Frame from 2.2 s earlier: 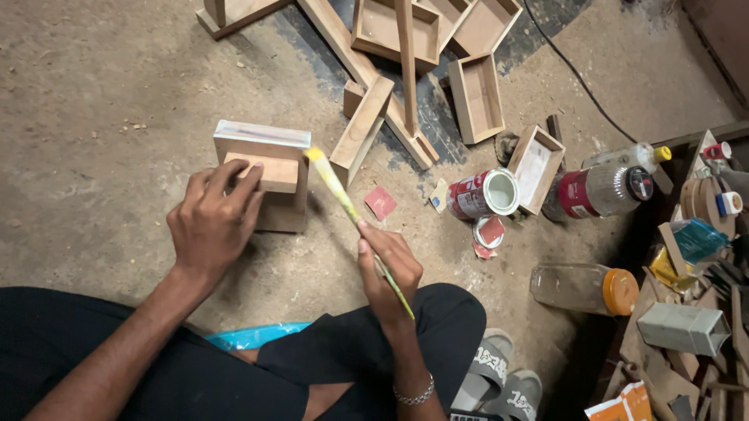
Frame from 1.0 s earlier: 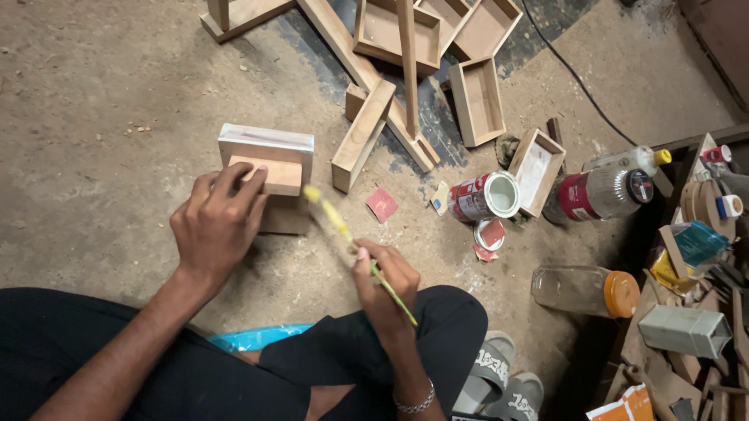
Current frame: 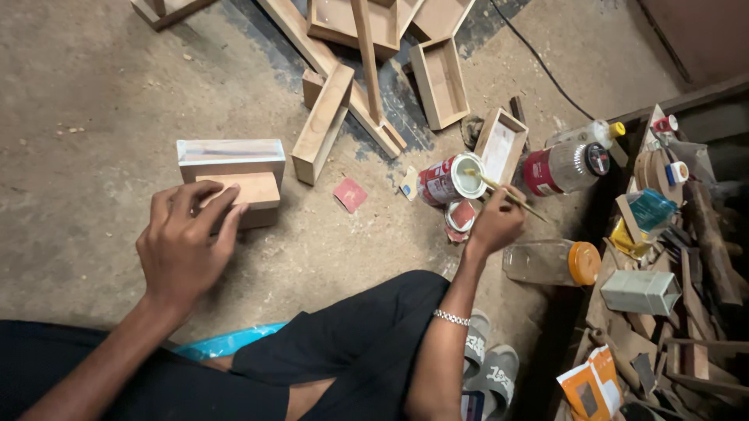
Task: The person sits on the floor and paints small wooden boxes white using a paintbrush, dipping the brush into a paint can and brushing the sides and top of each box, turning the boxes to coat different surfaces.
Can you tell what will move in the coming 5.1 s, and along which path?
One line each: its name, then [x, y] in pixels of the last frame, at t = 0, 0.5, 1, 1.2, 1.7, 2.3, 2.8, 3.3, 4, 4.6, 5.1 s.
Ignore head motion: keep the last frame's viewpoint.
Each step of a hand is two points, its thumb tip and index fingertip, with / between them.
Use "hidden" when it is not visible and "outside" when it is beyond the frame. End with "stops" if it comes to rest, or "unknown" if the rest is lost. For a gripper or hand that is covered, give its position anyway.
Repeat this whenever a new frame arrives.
partly white-painted wooden box with block: [233, 181] [231, 181] [231, 181] [231, 180] [231, 180] [232, 182] [235, 188] [238, 188] [240, 186] [243, 184] [253, 187]
yellow-green paintbrush: [507, 194] [499, 187] [500, 184] [500, 183] [496, 169] [429, 184] [414, 192] [430, 227] [465, 246] [414, 225] [362, 212]
open red can of white paint: [452, 180] [452, 180] [452, 180] [452, 180] [450, 181] [388, 198] [375, 209] stops
left hand: [239, 211]/[235, 191] [238, 214]/[235, 191] [236, 214]/[234, 191] [236, 213]/[234, 191] [236, 212]/[234, 189] [238, 213]/[236, 190] [237, 215]/[207, 199] [240, 213]/[187, 196] [238, 205]/[187, 182] [244, 204]/[189, 161] [271, 228]/[202, 161]
right hand: [504, 189]/[504, 188] [491, 183]/[493, 181] [485, 173]/[485, 170] [479, 169]/[480, 166] [440, 164]/[518, 180] [376, 199]/[451, 188] [399, 196]/[436, 189] [422, 215]/[423, 221] [493, 245]/[471, 245] [466, 227]/[439, 231] [394, 203]/[377, 214]

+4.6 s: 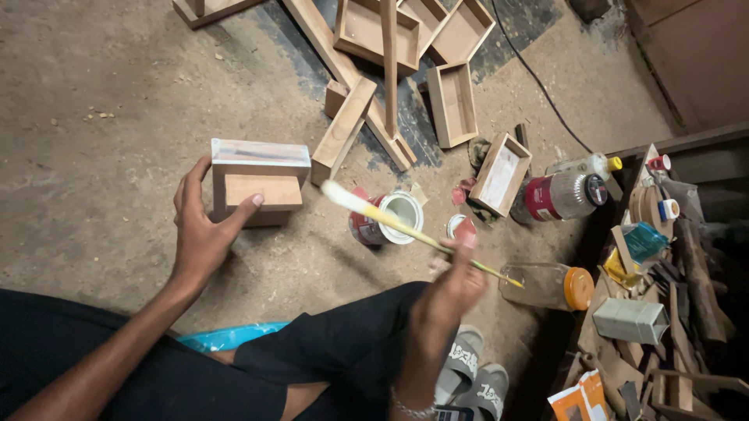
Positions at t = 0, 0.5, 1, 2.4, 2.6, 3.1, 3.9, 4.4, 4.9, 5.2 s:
partly white-painted wooden box with block: [259, 182] [268, 186] [278, 203] [263, 183] [263, 189] [218, 172] [226, 186] [232, 192] [219, 181] [204, 178]
yellow-green paintbrush: [421, 236] [374, 219] [364, 241] [344, 235] [356, 240] [352, 235] [313, 219] [328, 231] [333, 236] [313, 250]
left hand: [258, 202]/[209, 156] [280, 228]/[221, 156] [288, 254]/[231, 162] [271, 209]/[216, 208] [265, 220]/[274, 223] [235, 172]/[212, 177] [248, 185]/[223, 189] [257, 191]/[232, 194] [274, 192]/[242, 194] [264, 188]/[236, 189]
right hand: [471, 242]/[445, 244] [406, 213]/[388, 222] [385, 232]/[374, 239] [350, 246]/[352, 235] [360, 248]/[363, 238] [360, 253]/[362, 237] [313, 238]/[316, 222] [324, 242]/[327, 231] [333, 247]/[334, 236] [316, 257]/[317, 253]

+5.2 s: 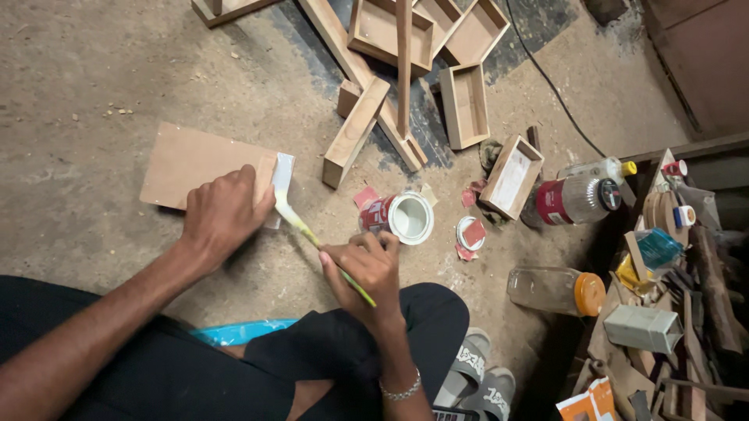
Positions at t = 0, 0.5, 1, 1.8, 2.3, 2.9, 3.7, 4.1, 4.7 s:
partly white-painted wooden box with block: [218, 174] [211, 175] [211, 174] [207, 177] [207, 182] [213, 174] [237, 136] [247, 138] [249, 136]
yellow-green paintbrush: [323, 248] [323, 250] [337, 224] [320, 262] [302, 247] [320, 266] [294, 260] [316, 229] [321, 234]
left hand: [276, 186]/[248, 186] [274, 188]/[245, 187] [274, 185]/[243, 185] [259, 170]/[228, 176] [258, 171]/[228, 177] [251, 159]/[224, 173] [220, 119]/[226, 147] [242, 135]/[246, 160] [246, 132]/[248, 156]
right hand: [326, 255]/[327, 252] [327, 253]/[327, 250] [334, 234]/[337, 227] [318, 272]/[318, 259] [307, 269]/[307, 256] [320, 278]/[318, 263] [294, 275]/[294, 265] [315, 252]/[319, 240] [318, 249]/[321, 238]

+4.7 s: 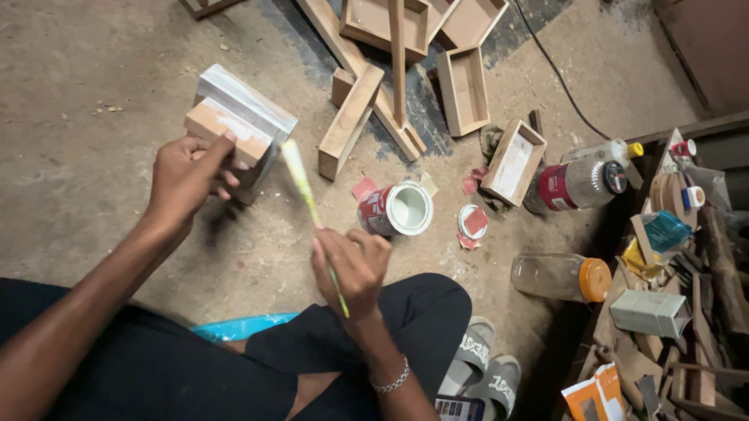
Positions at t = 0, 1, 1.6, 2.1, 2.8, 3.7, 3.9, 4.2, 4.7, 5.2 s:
partly white-painted wooden box with block: [241, 130] [240, 130] [244, 130] [240, 133] [236, 137] [236, 135] [237, 133] [241, 128] [223, 167] [223, 177]
yellow-green paintbrush: [318, 227] [287, 248] [308, 237] [334, 180] [371, 153] [344, 174] [393, 205] [369, 202] [324, 213] [288, 205]
left hand: [237, 125]/[242, 151] [247, 125]/[174, 102] [242, 136]/[229, 135] [236, 171]/[227, 161] [221, 186]/[228, 161] [217, 178]/[223, 170] [217, 178]/[224, 161] [219, 155]/[229, 140] [219, 143]/[226, 122] [219, 136]/[212, 126]
right hand: [316, 243]/[318, 231] [288, 258]/[292, 254] [311, 250]/[313, 237] [336, 198]/[339, 180] [371, 151]/[367, 143] [350, 187]/[347, 174] [390, 212]/[386, 198] [375, 207]/[374, 193] [334, 227]/[332, 210] [295, 223]/[295, 205]

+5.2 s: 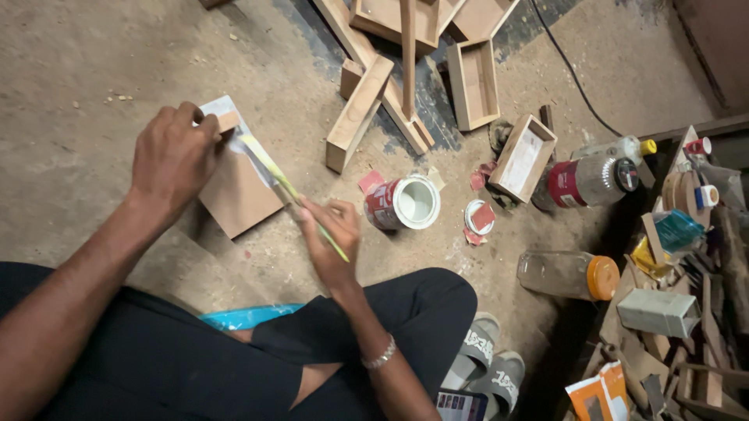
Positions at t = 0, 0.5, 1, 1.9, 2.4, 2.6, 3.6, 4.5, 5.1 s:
partly white-painted wooden box with block: [232, 167] [234, 166] [233, 168] [208, 146] [210, 176] [210, 178] [216, 196] [208, 207] [217, 202]
yellow-green paintbrush: [295, 196] [279, 199] [296, 209] [305, 215] [317, 210] [303, 206] [272, 226] [280, 220] [285, 228]
left hand: [228, 126]/[221, 116] [223, 129]/[224, 117] [224, 133]/[222, 123] [193, 119]/[178, 116] [193, 160]/[168, 152] [193, 164]/[167, 154] [199, 196]/[181, 149] [178, 246]/[172, 168] [204, 237]/[189, 164]
right hand: [302, 215]/[302, 197] [282, 221]/[280, 204] [300, 225]/[298, 209] [305, 230]/[305, 217] [321, 216]/[321, 208] [316, 217]/[312, 207] [281, 237]/[280, 227] [292, 226]/[291, 223] [295, 240]/[293, 233]

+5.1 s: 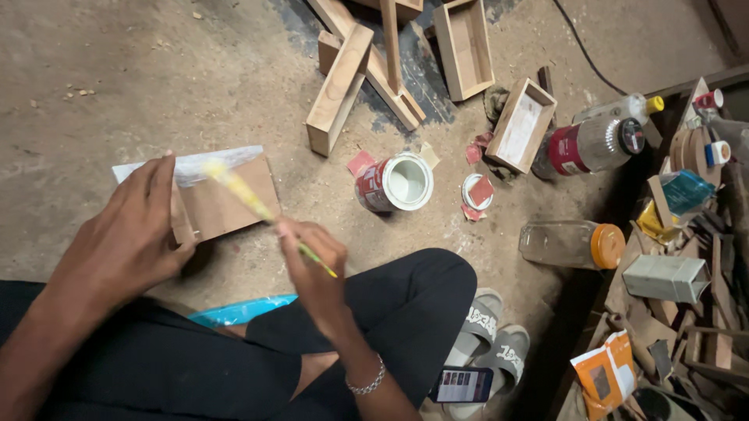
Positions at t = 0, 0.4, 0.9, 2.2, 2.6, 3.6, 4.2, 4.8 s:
partly white-painted wooden box with block: [199, 196] [200, 194] [199, 193] [203, 199] [203, 198] [187, 191] stops
yellow-green paintbrush: [272, 219] [266, 223] [240, 228] [243, 233] [250, 233] [305, 211] [280, 209] [306, 207]
left hand: [189, 234]/[164, 158] [163, 238]/[162, 167] [167, 232]/[154, 148] [185, 246]/[161, 155] [190, 235]/[161, 152] [173, 236]/[143, 144] [168, 237]/[140, 144] [174, 237]/[139, 141]
right hand: [283, 231]/[281, 223] [274, 232]/[272, 224] [248, 242]/[247, 226] [255, 252]/[255, 234] [262, 251]/[264, 232] [309, 223]/[313, 212] [289, 226]/[293, 213] [302, 220]/[308, 205]

